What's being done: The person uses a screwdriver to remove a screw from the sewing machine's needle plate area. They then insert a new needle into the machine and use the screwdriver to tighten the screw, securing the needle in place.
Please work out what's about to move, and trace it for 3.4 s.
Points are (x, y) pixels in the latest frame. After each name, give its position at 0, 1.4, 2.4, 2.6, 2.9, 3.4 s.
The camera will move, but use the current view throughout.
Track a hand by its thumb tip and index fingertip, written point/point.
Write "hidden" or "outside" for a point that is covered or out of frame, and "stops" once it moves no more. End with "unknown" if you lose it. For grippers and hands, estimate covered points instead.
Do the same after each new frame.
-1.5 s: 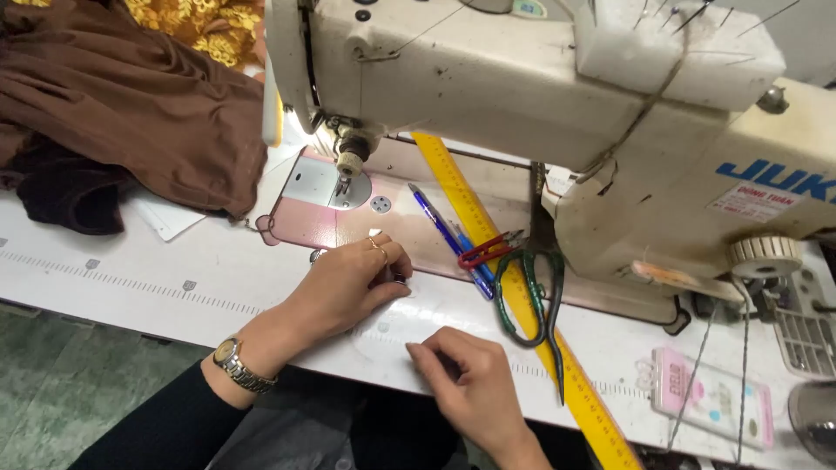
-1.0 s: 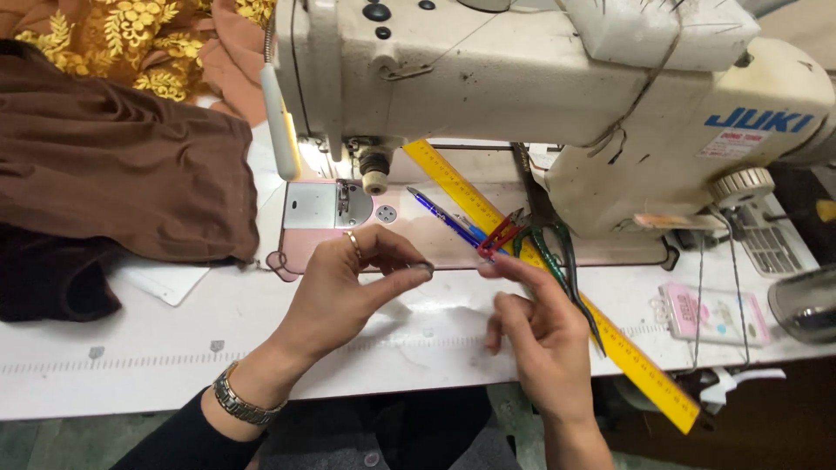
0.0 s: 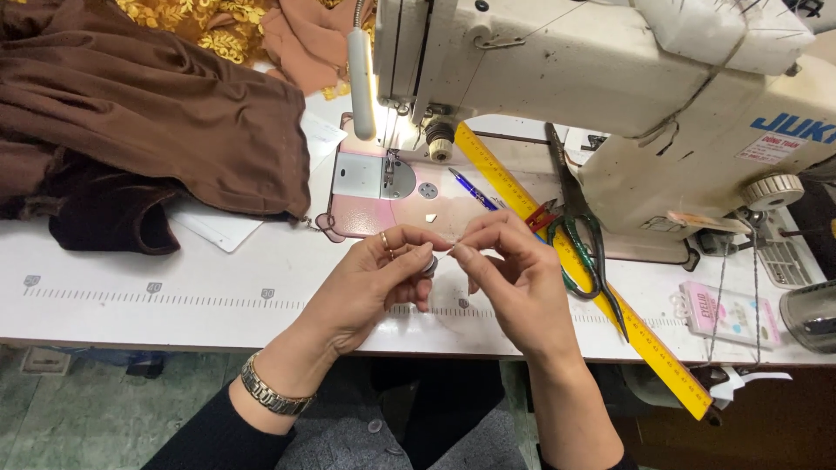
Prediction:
small metal bobbin with thread: (428, 265) (453, 232) (419, 244) hidden hidden hidden
round metal bobbin case: (391, 249) (391, 249) (419, 251) (415, 248) (403, 249) (406, 254)
left hand: (430, 247)/(446, 246) (404, 262)/(395, 228) (418, 270)/(418, 228) (417, 262)/(412, 226) (410, 250)/(415, 226) (410, 259)/(412, 208)
right hand: (458, 247)/(454, 256) (455, 242)/(457, 231) (417, 254)/(428, 253) (417, 253)/(420, 253) (433, 250)/(433, 243) (426, 240)/(424, 240)

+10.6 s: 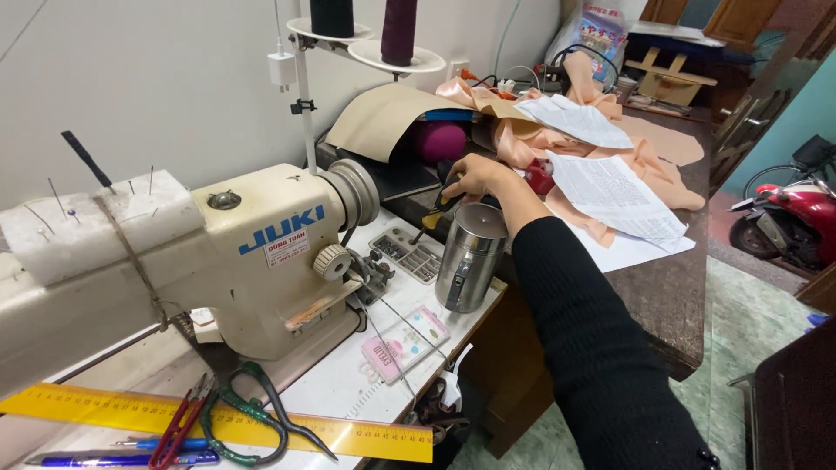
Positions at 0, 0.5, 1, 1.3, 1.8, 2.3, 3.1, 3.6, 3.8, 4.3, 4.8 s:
yellow and black screwdriver: (435, 215) (503, 127) (309, 441) outside outside outside outside outside outside outside outside
right hand: (442, 194)/(446, 180) (544, 128)/(560, 130) (362, 442)/(316, 466) outside outside outside outside outside outside outside outside

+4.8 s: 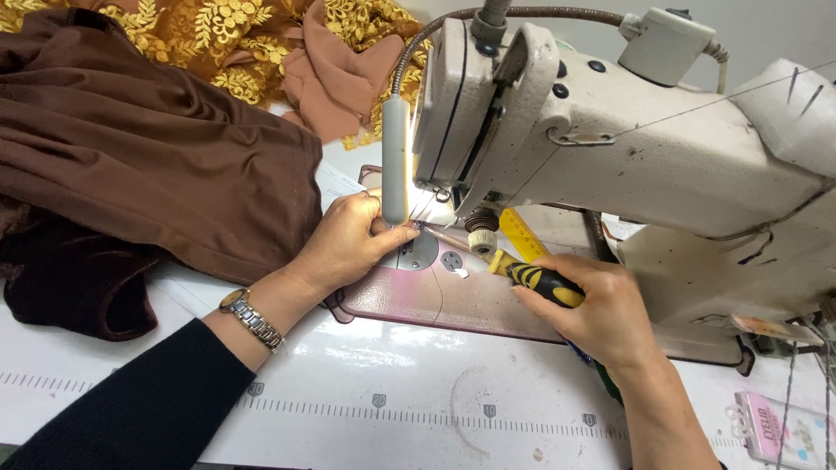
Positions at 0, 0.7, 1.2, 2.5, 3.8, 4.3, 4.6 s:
left hand: (412, 228)/(382, 243) (414, 228)/(380, 245) (417, 231)/(379, 248) (416, 229)/(382, 244) (417, 233)/(400, 242) (416, 225)/(385, 243) (418, 229)/(382, 243)
right hand: (521, 291)/(534, 263) (528, 284)/(539, 260) (524, 280)/(536, 256) (520, 274)/(522, 256) stops

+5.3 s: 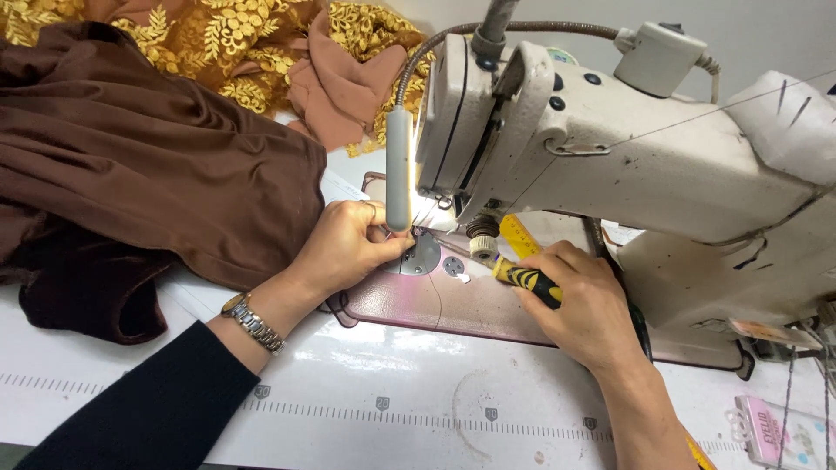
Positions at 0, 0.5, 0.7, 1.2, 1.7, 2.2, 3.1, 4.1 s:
yellow and black screwdriver: (511, 273) (508, 267) (525, 246) stops
left hand: (405, 243)/(395, 246) (397, 264)/(406, 264) (392, 253)/(396, 264) (387, 245)/(379, 267) (379, 235)/(372, 254) (390, 237)/(376, 251) (392, 238)/(387, 248) (390, 236)/(388, 243)
right hand: (518, 291)/(521, 269) (509, 289)/(513, 258) (426, 289)/(414, 281) (396, 242)/(399, 254) (409, 245)/(403, 250) (421, 249)/(414, 254) (424, 249)/(424, 250) (424, 248)/(423, 246)

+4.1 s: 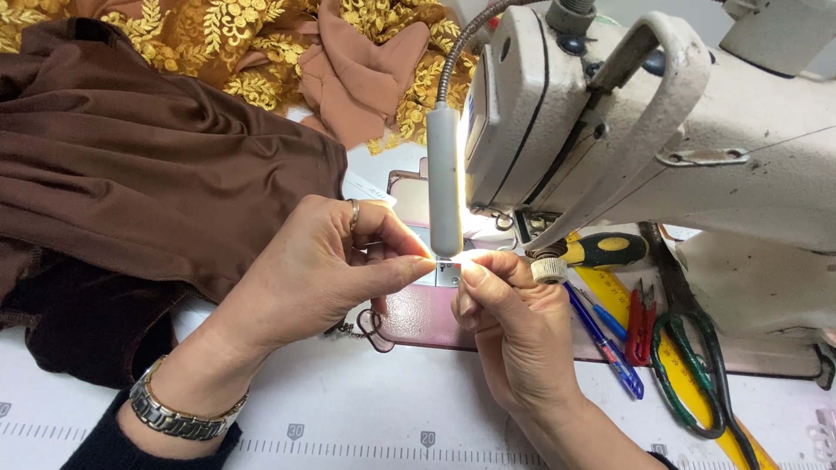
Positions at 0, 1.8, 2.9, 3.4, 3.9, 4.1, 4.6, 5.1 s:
thin sewing machine needle: (447, 262) outside hidden hidden hidden hidden hidden hidden
thin sewing machine needle: hidden hidden (453, 274) (454, 288) (456, 291) stops
right hand: (468, 271)/(466, 267) outside (461, 273)/(460, 269) (468, 271)/(467, 272) (471, 275)/(471, 276) (471, 275)/(472, 277) (469, 277)/(472, 281) (468, 278)/(475, 285)

